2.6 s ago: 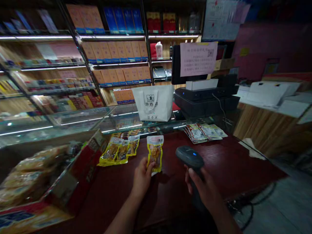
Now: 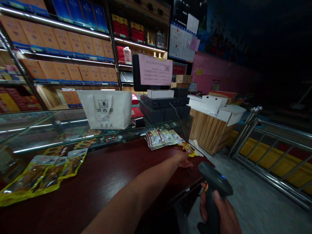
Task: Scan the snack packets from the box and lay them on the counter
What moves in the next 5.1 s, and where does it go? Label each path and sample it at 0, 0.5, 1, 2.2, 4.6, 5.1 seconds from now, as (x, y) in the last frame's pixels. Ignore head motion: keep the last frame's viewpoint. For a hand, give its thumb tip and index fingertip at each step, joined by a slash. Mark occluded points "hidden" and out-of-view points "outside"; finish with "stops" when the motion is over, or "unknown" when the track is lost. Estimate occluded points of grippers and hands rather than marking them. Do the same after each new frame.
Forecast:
dark gray barcode scanner: (214, 185) (195, 184) (176, 184) (145, 190) hidden hidden
yellow-edged snack packet: (74, 162) (74, 159) (100, 174) (108, 182) (179, 158) (179, 158)
left hand: (194, 151)/(195, 156) (95, 164)/(87, 157) (95, 181)/(89, 180) (110, 190)/(111, 184) (148, 172)/(147, 171) (27, 187)/(24, 183)

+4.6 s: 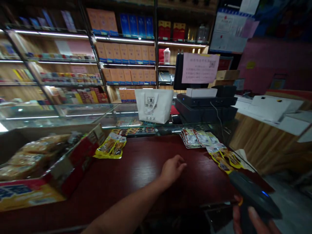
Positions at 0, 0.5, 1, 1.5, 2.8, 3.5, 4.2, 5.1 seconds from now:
dark gray barcode scanner: hidden hidden hidden (191, 169) (188, 155) (241, 170) (162, 147) (164, 145)
yellow-edged snack packet: (107, 145) (107, 142) (141, 145) (159, 149) (173, 158) (190, 159) (206, 160) (206, 160)
yellow-edged snack packet: (117, 148) (117, 148) (117, 148) (117, 148) (117, 148) (117, 148) (116, 148) (129, 146)
left hand: (184, 164)/(183, 162) (108, 148)/(106, 146) (137, 148)/(136, 150) (157, 158)/(157, 155) (173, 164)/(171, 162) unknown

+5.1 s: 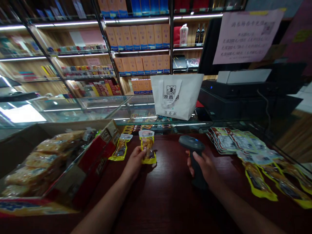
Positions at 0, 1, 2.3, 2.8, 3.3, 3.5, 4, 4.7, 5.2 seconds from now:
dark gray barcode scanner: (194, 150) (191, 154) (194, 160) (198, 159) (199, 159) (196, 157) (191, 158) (194, 151) (193, 151)
yellow-edged snack packet: (147, 148) (160, 150) (228, 163) (243, 169) (238, 175) stops
yellow-edged snack packet: (121, 148) (121, 148) (121, 148) (121, 148) (121, 148) (123, 142) (148, 152) (160, 151) (159, 147)
left hand: (150, 149)/(146, 149) (159, 155)/(154, 156) (224, 163)/(219, 159) (246, 172)/(239, 170) unknown
right hand: (192, 150)/(187, 154) (190, 158)/(186, 164) (208, 179)/(195, 185) (209, 179)/(201, 187) (202, 169)/(195, 181) (198, 165)/(192, 178) (190, 165)/(186, 172) (194, 155)/(189, 159) (193, 156)/(188, 161)

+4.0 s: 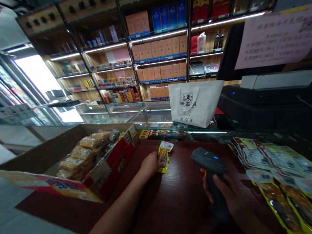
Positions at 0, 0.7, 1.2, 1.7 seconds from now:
dark gray barcode scanner: (211, 167) (214, 160) stops
yellow-edged snack packet: (164, 156) (176, 156) (175, 152) (176, 151)
left hand: (162, 165)/(158, 158) (176, 157)/(172, 155) (174, 157)/(168, 157) (175, 157)/(168, 158)
right hand: (209, 174)/(204, 182) (214, 164)/(207, 168) (213, 165)/(206, 170) (214, 164)/(205, 167)

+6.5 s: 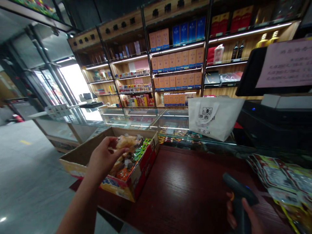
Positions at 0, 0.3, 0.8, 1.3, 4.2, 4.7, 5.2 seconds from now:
dark gray barcode scanner: (240, 194) (242, 197) (237, 206) (234, 208) hidden hidden (275, 233)
clear-wrapped golden pastry: (126, 142) (176, 160) (195, 167) (198, 166) (248, 165) stops
clear-wrapped golden pastry: hidden (133, 138) (133, 138) (133, 138) (126, 142) (134, 138) (203, 168)
left hand: (128, 148)/(119, 144) (175, 164)/(171, 159) (192, 169)/(187, 162) (195, 168)/(190, 161) (129, 148)/(123, 144) (144, 140)/(136, 134) (200, 171)/(192, 158)
right hand: (235, 197)/(228, 196) (242, 200)/(228, 197) (237, 228)/(236, 226) (237, 228)/(231, 213) unknown

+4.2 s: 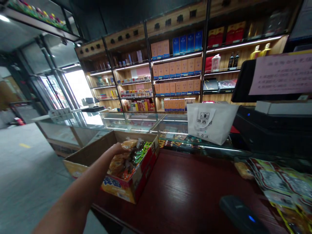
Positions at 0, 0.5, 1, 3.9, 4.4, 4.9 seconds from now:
dark gray barcode scanner: hidden hidden (265, 227) hidden hidden (255, 225)
clear-wrapped golden pastry: (128, 145) (137, 141) (200, 169) (231, 166) stops
clear-wrapped golden pastry: hidden hidden (144, 142) (132, 143) (151, 152) (196, 174)
left hand: (131, 150)/(125, 147) (146, 143)/(138, 137) (197, 170)/(191, 160) (136, 138)/(133, 138) unknown

